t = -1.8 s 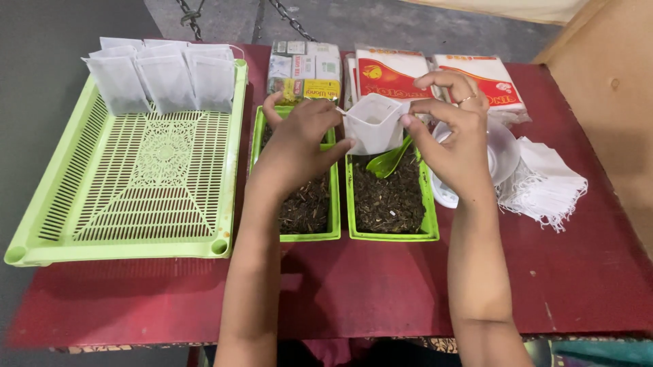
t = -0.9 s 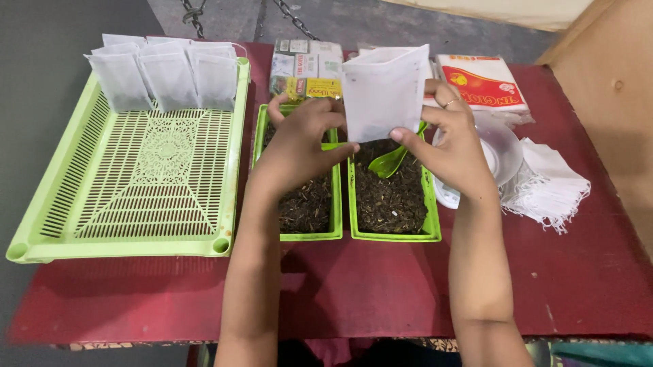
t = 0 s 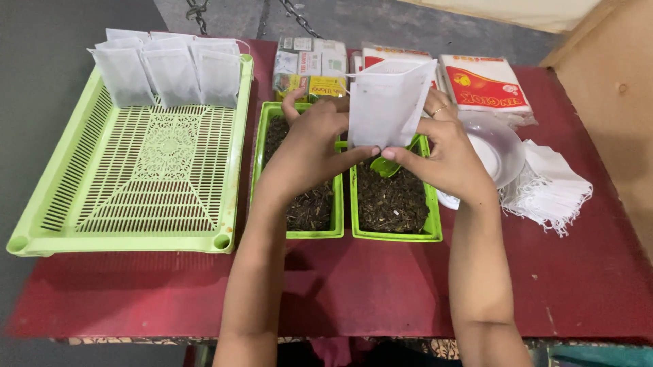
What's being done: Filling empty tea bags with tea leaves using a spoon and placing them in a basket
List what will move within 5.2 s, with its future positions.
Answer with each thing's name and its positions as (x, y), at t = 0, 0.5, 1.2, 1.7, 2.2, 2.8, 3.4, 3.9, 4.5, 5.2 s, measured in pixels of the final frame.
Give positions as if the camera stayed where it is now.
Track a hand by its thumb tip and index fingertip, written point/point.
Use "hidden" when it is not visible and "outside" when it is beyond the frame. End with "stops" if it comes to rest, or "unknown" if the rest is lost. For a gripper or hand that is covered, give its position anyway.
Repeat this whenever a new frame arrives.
white drawstring tea bag: (388, 104) (392, 110) (394, 108) (397, 121) (399, 128) (402, 140) (394, 152) (378, 158) (381, 145) (375, 158)
left hand: (367, 156)/(362, 135) (377, 155)/(369, 139) (370, 145)/(368, 133) (374, 154)/(361, 153) (377, 151)/(360, 153) (376, 158)/(367, 152) (380, 142)/(380, 130) (371, 140)/(373, 135) (380, 144)/(367, 130) (383, 146)/(375, 150)
right hand: (383, 155)/(390, 136) (389, 149)/(389, 137) (388, 147)/(393, 132) (382, 158)/(385, 140) (390, 146)/(393, 126) (394, 150)/(397, 129) (381, 151)/(399, 141) (394, 148)/(383, 130) (388, 141)/(393, 136) (383, 146)/(380, 143)

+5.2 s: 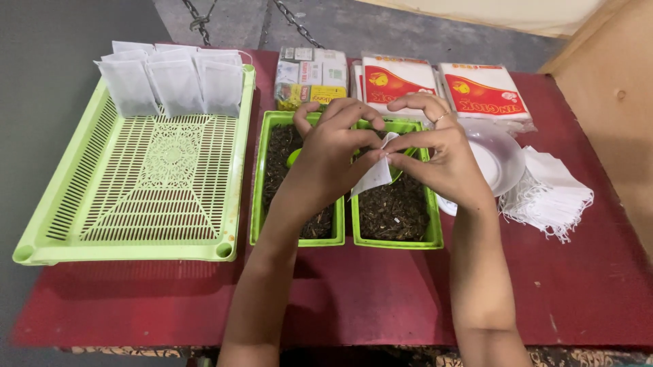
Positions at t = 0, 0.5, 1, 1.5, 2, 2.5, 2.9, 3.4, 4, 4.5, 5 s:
white drawstring tea bag: (375, 166) (374, 148) (373, 157) (391, 152) (390, 147) (371, 141) (371, 143) (371, 145) stops
green plastic spoon: (398, 168) (398, 168) (398, 168) (398, 168) (398, 168) (398, 168) (399, 163) (390, 165) (400, 167) (407, 143) (397, 168)
left hand: (384, 155)/(375, 159) (362, 125)/(357, 127) (366, 130)/(361, 137) (386, 183)/(381, 142) (371, 181)/(353, 166) (353, 167)/(335, 150) (350, 169)/(336, 148) (349, 170)/(334, 149) (352, 172)/(336, 152) (347, 172)/(334, 153) (346, 174)/(332, 156)
right hand: (384, 154)/(381, 152) (403, 138)/(406, 135) (390, 138)/(391, 137) (415, 139)/(410, 138) (421, 128)/(420, 123) (425, 135)/(432, 122) (423, 139)/(426, 136) (403, 146)/(404, 138) (411, 146)/(414, 142) (412, 137)/(413, 133) (407, 151)/(408, 145)

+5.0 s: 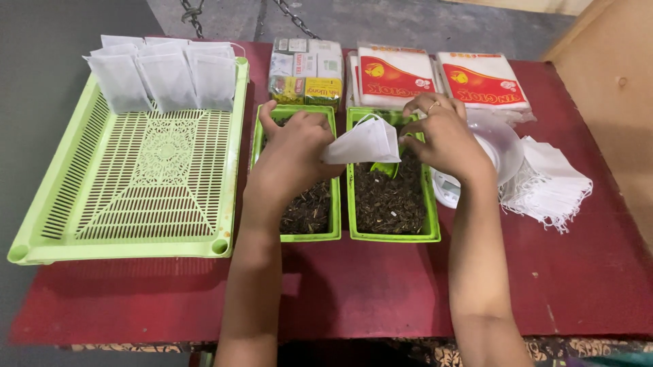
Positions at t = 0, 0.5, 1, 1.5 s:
white drawstring tea bag: (364, 143) (363, 150) (353, 156) (372, 153)
green plastic spoon: (391, 164) (412, 149) (432, 130) hidden
left hand: (342, 169)/(328, 151) (341, 174)/(324, 163) (321, 184)/(307, 186) (357, 188)/(338, 180)
right hand: (404, 144)/(405, 138) (426, 128)/(428, 130) (473, 98)/(467, 102) (461, 106)/(453, 110)

